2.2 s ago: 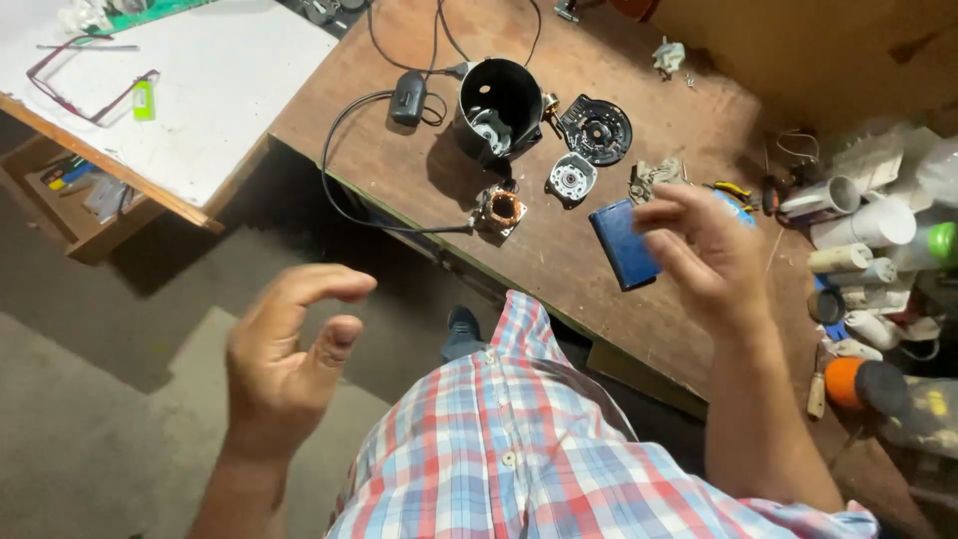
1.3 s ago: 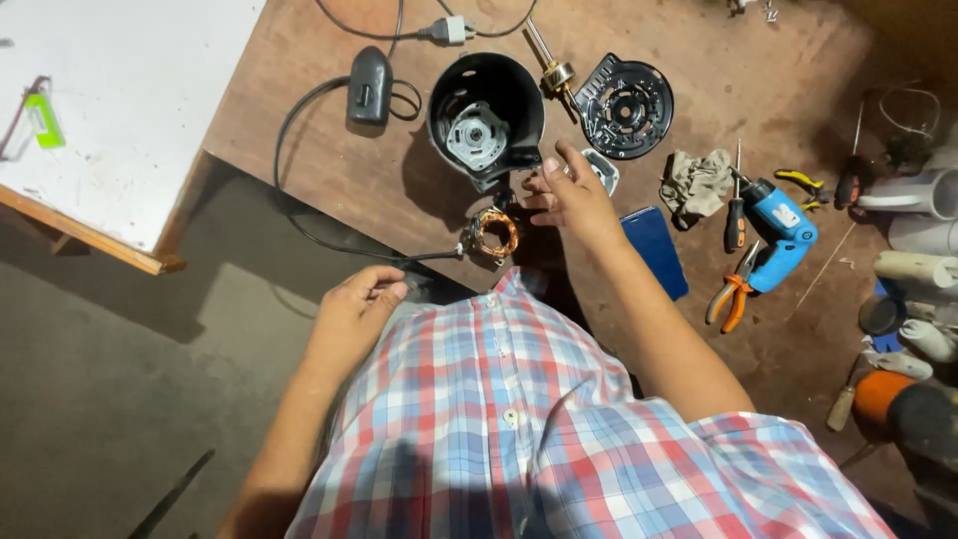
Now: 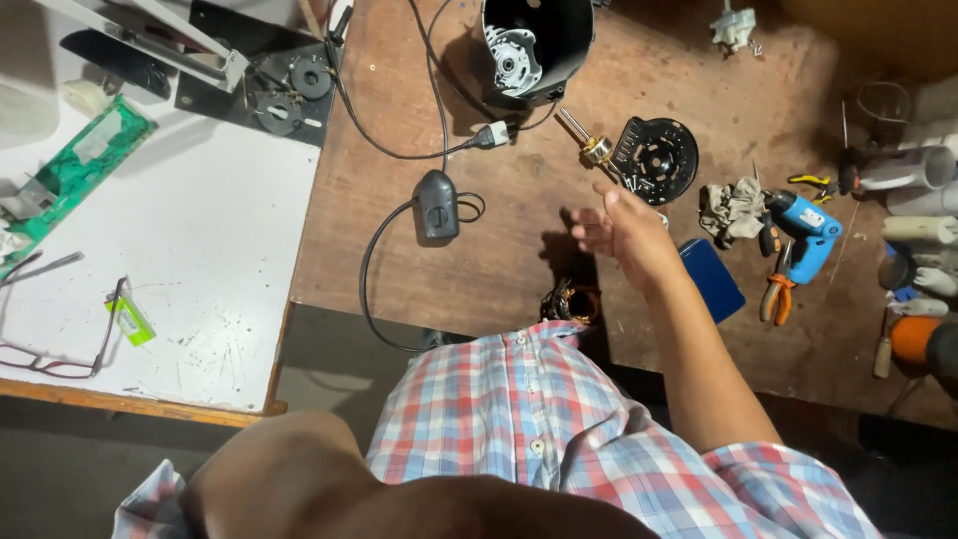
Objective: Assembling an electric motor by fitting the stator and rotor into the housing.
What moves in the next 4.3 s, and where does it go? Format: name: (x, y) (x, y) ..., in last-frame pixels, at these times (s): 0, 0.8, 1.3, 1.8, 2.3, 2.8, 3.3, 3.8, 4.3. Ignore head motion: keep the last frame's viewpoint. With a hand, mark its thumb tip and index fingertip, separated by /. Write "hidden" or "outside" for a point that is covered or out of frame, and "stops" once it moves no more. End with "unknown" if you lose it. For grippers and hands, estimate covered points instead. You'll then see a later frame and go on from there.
dirty beige rag: (732, 210) (732, 210) (766, 234) (688, 338) (494, 235) stops
black office chair: hidden outside outside outside outside (743, 536) (734, 533) (726, 515) hidden
left hand: outside (592, 397)/(585, 373) (690, 415)/(674, 374) (720, 372)/(703, 355) (513, 269)/(502, 226) (532, 406)/(525, 374) (535, 399)/(509, 423) (473, 392)/(460, 397) (501, 388)/(501, 368)
right hand: (605, 199)/(593, 192) (729, 334)/(716, 329) (772, 258)/(775, 252) (689, 437)/(686, 400) (674, 438)/(689, 431) (707, 422)/(728, 415) (651, 417)/(664, 421) (604, 437)/(612, 447) (632, 406)/(639, 422)

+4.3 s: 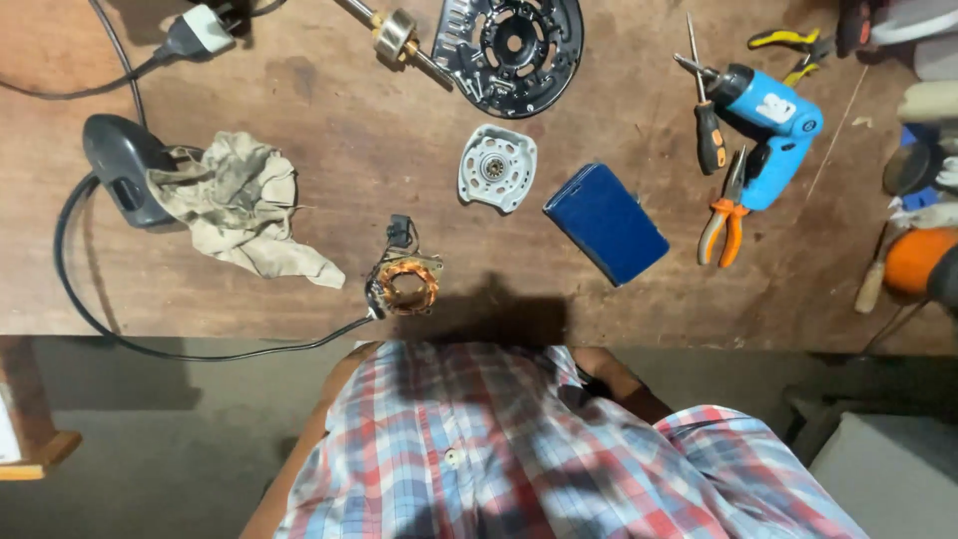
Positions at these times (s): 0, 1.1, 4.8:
left hand: (385, 357)/(389, 331) (430, 386)/(421, 411) unknown
right hand: (557, 353)/(569, 367) (592, 392)/(595, 401) unknown

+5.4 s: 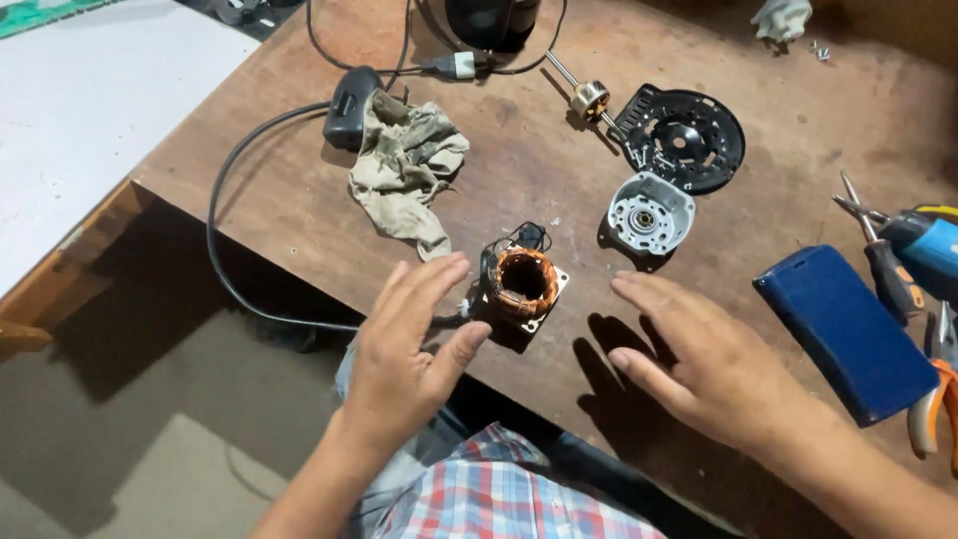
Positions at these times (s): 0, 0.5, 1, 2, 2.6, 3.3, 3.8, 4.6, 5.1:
copper-wound stator with cord: (521, 283) (525, 274) (526, 264) (522, 262) (527, 261) (521, 259) (522, 261) (516, 266) (501, 265)
silver motor end cap: (650, 216) (650, 216) (650, 216) (613, 250) stops
left hand: (486, 332)/(463, 266) (540, 323)/(487, 229) (535, 312)/(484, 213) (547, 324)/(482, 216) (542, 319)/(485, 214) (526, 323)/(477, 204) (527, 323)/(477, 205) (464, 277)/(463, 258) (490, 147)/(494, 146)
right hand: (620, 361)/(619, 282) (593, 343)/(596, 284) (620, 306)/(628, 261) (632, 295)/(630, 274) (641, 278)/(645, 270) (649, 269)/(649, 252) (648, 271)/(649, 254) (541, 318)/(546, 264) (533, 267)/(527, 272)

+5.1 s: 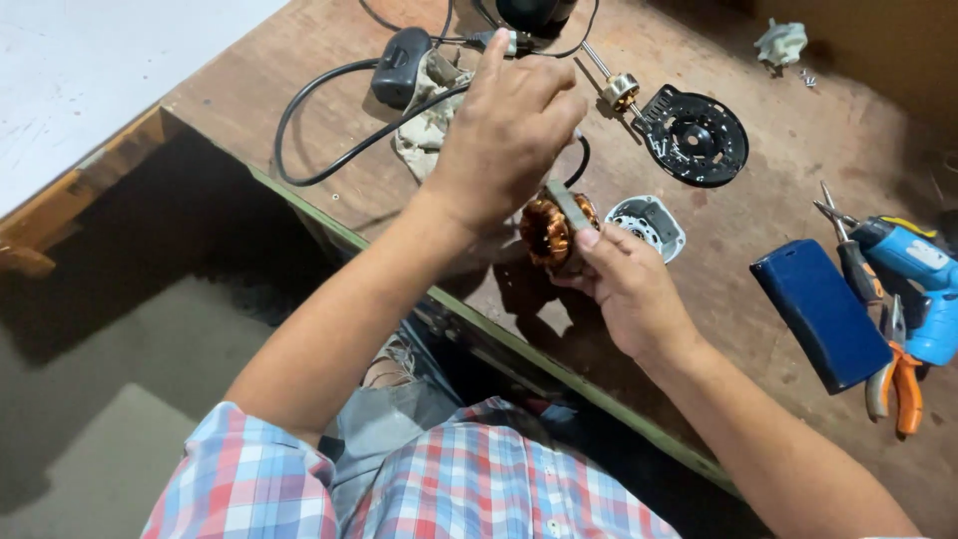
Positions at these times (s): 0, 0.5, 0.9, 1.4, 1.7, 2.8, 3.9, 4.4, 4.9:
copper-wound stator with cord: (558, 228) (597, 222) (583, 273) (593, 257) (588, 254) (592, 242) (586, 252) (578, 250) (578, 250)
rotor with steel shaft: (620, 91) (620, 91) (620, 91) (620, 91) (620, 91) (620, 91) (620, 91) (616, 92) (709, 174)
left hand: (562, 116)/(566, 116) (528, 268)/(546, 184) (566, 216)/(569, 191) (517, 299)/(523, 245) (514, 164)/(503, 146) (618, 305)/(635, 247) (594, 341)/(593, 304) (569, 396)/(581, 375) (537, 376)/(544, 344)
right hand: (581, 235)/(569, 241) (654, 227)/(595, 201) (584, 304)/(589, 277) (602, 282)/(605, 257) (599, 285)/(611, 261) (603, 295)/(600, 304) (594, 303)/(584, 282) (634, 107)/(657, 80) (689, 210)/(688, 160)

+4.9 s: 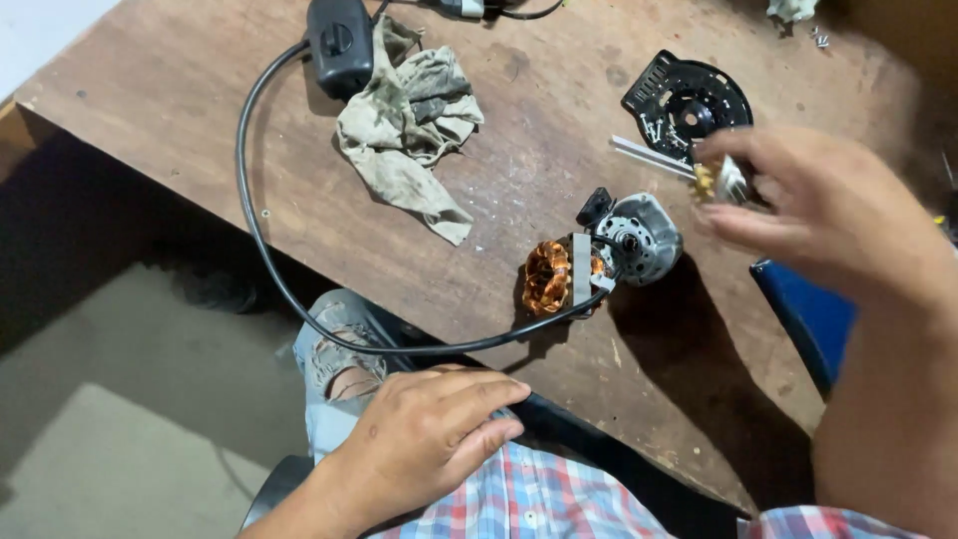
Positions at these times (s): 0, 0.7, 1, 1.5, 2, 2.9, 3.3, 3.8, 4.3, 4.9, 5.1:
copper-wound stator with cord: (566, 277) (566, 277) (568, 270) (566, 272) (563, 270) (564, 265) (547, 236) (550, 238) (552, 247) (549, 227) (546, 225)
silver motor end cap: (639, 240) (639, 240) (639, 240) (639, 240) (639, 240) (657, 244) (640, 238) (622, 257) (593, 266) (644, 250) (644, 249)
rotor with steel shaft: (721, 181) (460, 316) (486, 282) (542, 269) (565, 272) (606, 276) (594, 242) (594, 235) (594, 245) (595, 212) (595, 208)
left hand: (522, 429)/(529, 388) (411, 330)/(432, 326) (447, 282)/(470, 276) (517, 272)/(534, 264) (512, 279)/(529, 271) (582, 320)/(577, 217) (572, 284)/(551, 193) (576, 278)/(549, 187) (578, 293)/(554, 191) (588, 260)/(553, 187) (586, 247)/(552, 185)
right hand: (695, 222)/(695, 158) (597, 347)/(619, 243) (569, 321)/(584, 216) (559, 324)/(575, 218) (554, 331)/(568, 212) (650, 295)/(662, 213) (670, 293)/(666, 171) (640, 307)/(639, 209) (576, 315)/(604, 197) (618, 297)/(658, 176) (624, 291)/(662, 171)

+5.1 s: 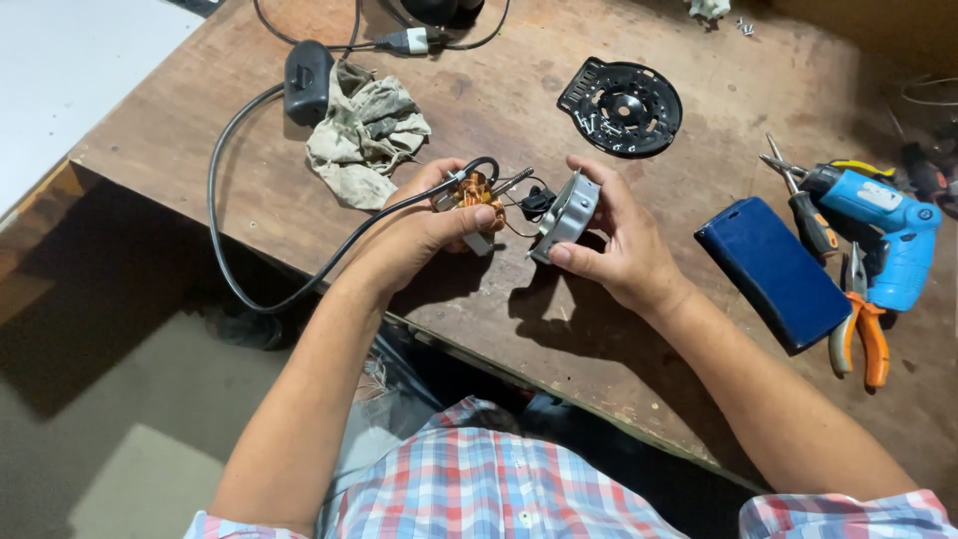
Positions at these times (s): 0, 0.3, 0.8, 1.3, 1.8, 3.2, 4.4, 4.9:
copper-wound stator with cord: (470, 204) (470, 204) (468, 207) (454, 195) (457, 195) (472, 217) (475, 219) (485, 235)
silver motor end cap: (566, 217) (563, 216) (562, 219) (589, 194) (586, 190) (545, 221) (544, 220) (543, 238)
rotor with steel shaft: (506, 183) (506, 184) (500, 181) (482, 158) (483, 157) (506, 197) (510, 202) hidden
left hand: (503, 216)/(482, 174) (498, 214)/(481, 175) (492, 209)/(483, 173) (457, 157)/(465, 184) (453, 156)/(469, 184) (496, 234)/(485, 186) (496, 245)/(482, 187) (518, 292)/(493, 182)
right hand: (551, 255)/(575, 150) (540, 265)/(583, 159) (547, 261)/(572, 169) (627, 209)/(579, 186) (642, 162)/(561, 200) (541, 273)/(556, 186) (539, 273)/(559, 181) (539, 279)/(540, 188)

